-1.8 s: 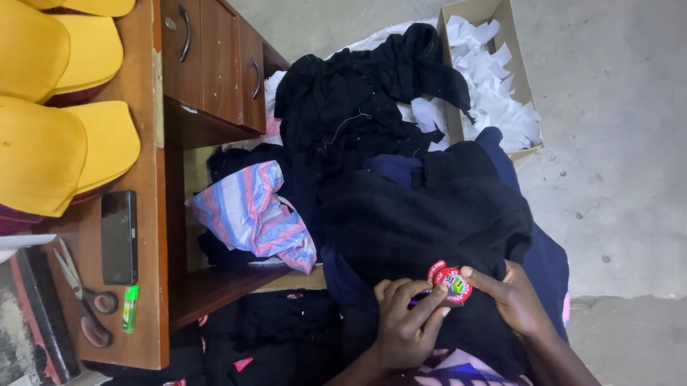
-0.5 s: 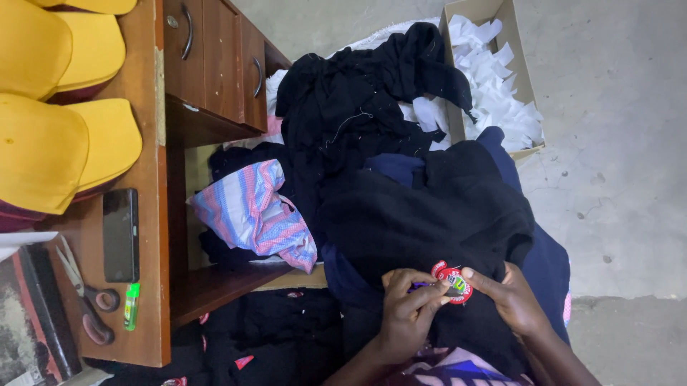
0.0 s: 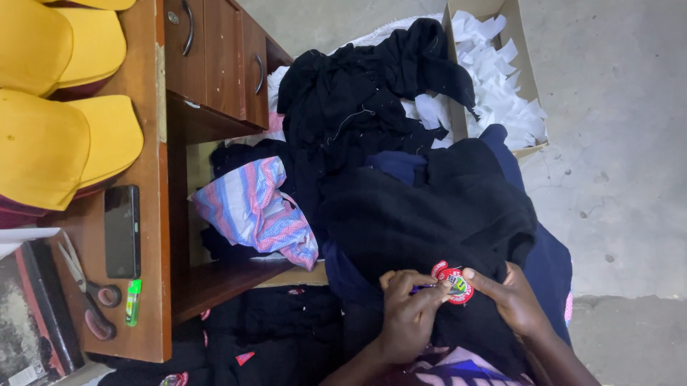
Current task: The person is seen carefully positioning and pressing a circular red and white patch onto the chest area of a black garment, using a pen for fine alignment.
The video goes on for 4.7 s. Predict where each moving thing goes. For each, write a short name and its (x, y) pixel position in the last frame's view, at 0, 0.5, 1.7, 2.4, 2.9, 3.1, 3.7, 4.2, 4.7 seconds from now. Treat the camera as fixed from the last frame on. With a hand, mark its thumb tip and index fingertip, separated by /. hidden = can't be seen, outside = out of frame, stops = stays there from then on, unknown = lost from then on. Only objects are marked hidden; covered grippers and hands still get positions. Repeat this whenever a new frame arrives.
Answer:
purple thread snips: (429, 287) (425, 291) (426, 287) (419, 289) (427, 313) stops
left hand: (447, 291)/(449, 288) (432, 298)/(431, 283) (437, 296)/(436, 285) (433, 296)/(420, 266) (442, 316)/(431, 295) stops
right hand: (464, 271)/(455, 264) (470, 269)/(462, 263) (463, 271)/(456, 262) (451, 287)/(441, 272) (457, 286)/(450, 277) stops

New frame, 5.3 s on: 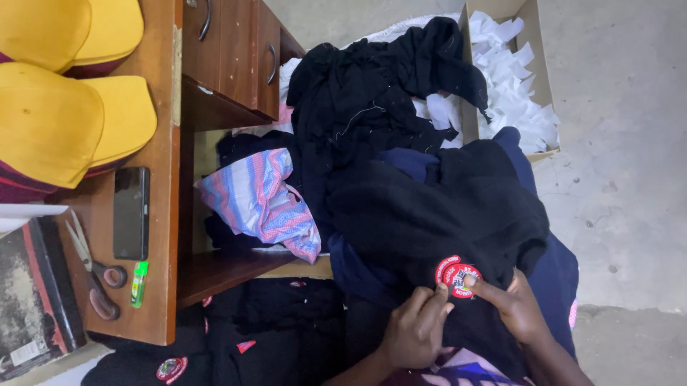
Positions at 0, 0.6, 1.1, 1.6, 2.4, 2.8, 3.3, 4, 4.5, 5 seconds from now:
purple thread snips: (439, 308) (438, 303) (417, 287) (430, 287) (452, 286) (449, 283) (455, 286) stops
left hand: (447, 308)/(447, 286) (449, 309)/(443, 287) (430, 289)/(422, 268) (406, 236)/(401, 204) (465, 297)/(459, 258) (453, 289)/(449, 263) (461, 297)/(459, 267) (464, 298)/(460, 267) (458, 289)/(457, 267) (461, 296)/(455, 269)
right hand: (466, 281)/(463, 262) (467, 284)/(463, 268) (473, 287)/(465, 263) (485, 273)/(471, 256) (486, 258)/(476, 243) (480, 256)/(469, 243) (484, 256)/(474, 244) (483, 261)/(476, 249) stops

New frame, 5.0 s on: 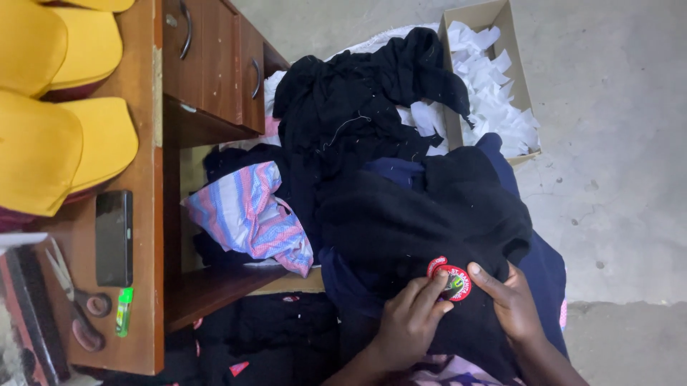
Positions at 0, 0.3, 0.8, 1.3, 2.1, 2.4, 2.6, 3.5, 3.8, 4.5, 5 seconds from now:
purple thread snips: (443, 295) (442, 297) (427, 357) (419, 275) (417, 263) (418, 266) (415, 270) (425, 265) (422, 263) (404, 299) (403, 298)
left hand: (452, 302)/(444, 276) (448, 312)/(445, 284) (439, 377)/(466, 377) (430, 282)/(423, 244) (421, 273)/(431, 256) (420, 278)/(433, 261) (422, 279)/(432, 273) (430, 271)/(438, 258) (427, 266)/(424, 246) (419, 309)/(417, 283) (419, 306)/(416, 281)
right hand: (470, 267)/(463, 258) (468, 265)/(461, 260) (473, 291)/(459, 264) (465, 271)/(455, 249) (467, 268)/(454, 250) (471, 267)/(459, 249) (472, 266)/(462, 251) (465, 276)/(455, 258) (445, 306)/(433, 266) (467, 302)/(452, 270) (462, 301)/(448, 271)

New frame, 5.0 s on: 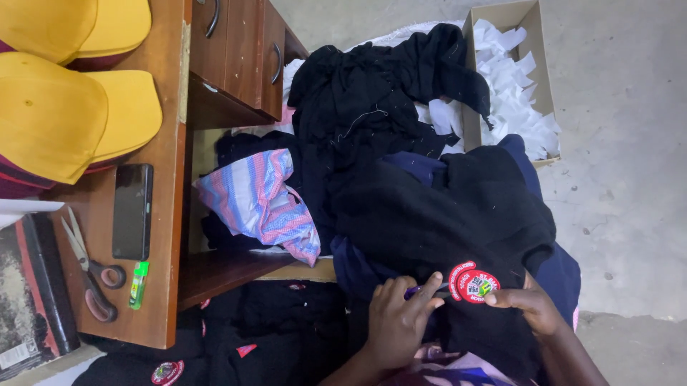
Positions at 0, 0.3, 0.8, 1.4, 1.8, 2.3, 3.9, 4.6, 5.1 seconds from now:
black sweater with round red badge: (459, 240) (460, 240) (459, 240) (459, 239) (456, 238) (449, 222) (447, 242) (451, 240) (451, 245)
purple thread snips: (425, 292) (427, 289) (427, 288) (424, 299) (424, 335) (220, 265) (154, 318) stops
green lighter: (138, 285) (138, 285) (138, 285) (138, 285) (138, 285) (138, 285) (453, 285) (436, 276) (437, 271)
left hand: (440, 301)/(439, 276) (439, 293)/(437, 277) (439, 293)/(437, 277) (454, 309)/(439, 263) (447, 373)/(482, 375) (230, 270)/(203, 253) (441, 292)/(454, 317) (433, 252)/(440, 288) (428, 250)/(444, 276)
right hand: (484, 299)/(469, 269) (484, 298)/(470, 269) (483, 297)/(467, 263) (491, 287)/(476, 257) (504, 257)/(489, 256) (477, 267)/(463, 239) (487, 257)/(465, 254) (482, 253)/(458, 255) (475, 262)/(449, 255)

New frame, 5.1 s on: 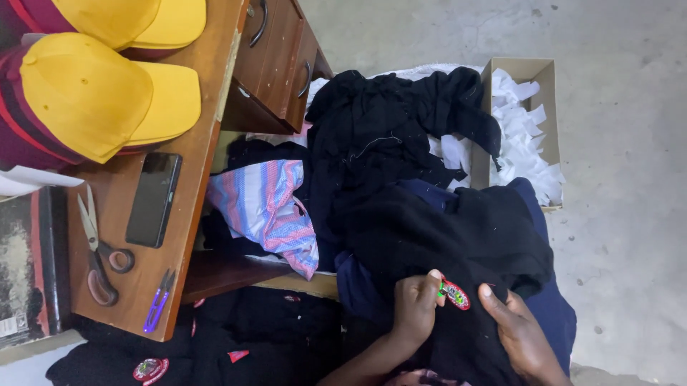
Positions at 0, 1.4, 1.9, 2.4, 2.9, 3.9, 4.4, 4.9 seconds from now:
black sweater with round red badge: (458, 268) (459, 268) (459, 269) (460, 269) (460, 269) (461, 264) (466, 250) (454, 246)
green lighter: (441, 292) (438, 287) (442, 291) hidden hidden (473, 297) (244, 251) (121, 292)
left hand: (434, 271)/(446, 298) (431, 274)/(425, 301) (436, 278)/(430, 303) (442, 284)/(431, 308) (451, 289)/(441, 310) (456, 296)/(465, 296) (254, 248)/(235, 229) (127, 290)/(105, 284)
right hand: (480, 286)/(454, 277) (490, 280)/(467, 275) (489, 280)/(465, 275) (489, 281)/(465, 277) (488, 280)/(468, 283) (501, 278)/(478, 289) (507, 276)/(501, 251) (470, 280)/(483, 257)

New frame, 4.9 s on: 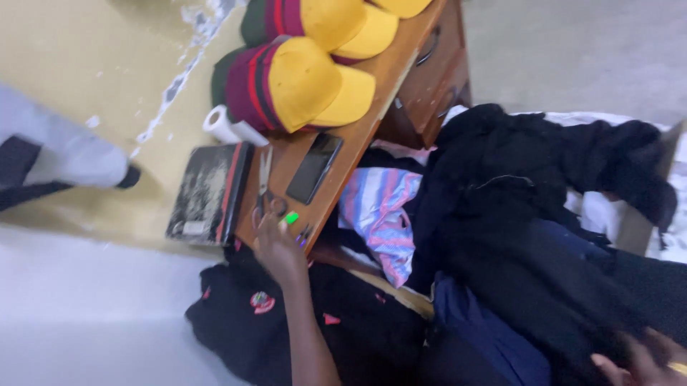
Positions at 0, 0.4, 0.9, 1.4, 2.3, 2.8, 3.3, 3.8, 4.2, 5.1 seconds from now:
purple thread snips: (302, 237) (359, 255) (405, 241) (473, 220) (474, 235) hidden hidden hidden (516, 292) (542, 320)
black sweater with red badge and neck label: hidden hidden (440, 251) (499, 197) (555, 265) (566, 145) (551, 222) (604, 329) (604, 328) (595, 333)
left hand: (287, 225)/(276, 215) (353, 254)/(356, 246) (446, 260)/(438, 259) (507, 224)/(509, 215) (463, 226)/(492, 214) (395, 160)/(404, 137) (486, 264)/(513, 260) outside (532, 299)/(523, 284) (550, 328)/(551, 311)
right hand: (591, 352)/(617, 331) (524, 346)/(534, 297) (523, 339)/(525, 307) (536, 287)/(564, 254) (565, 330)/(599, 272) outside outside outside (601, 349)/(612, 356) (593, 357)/(591, 343)

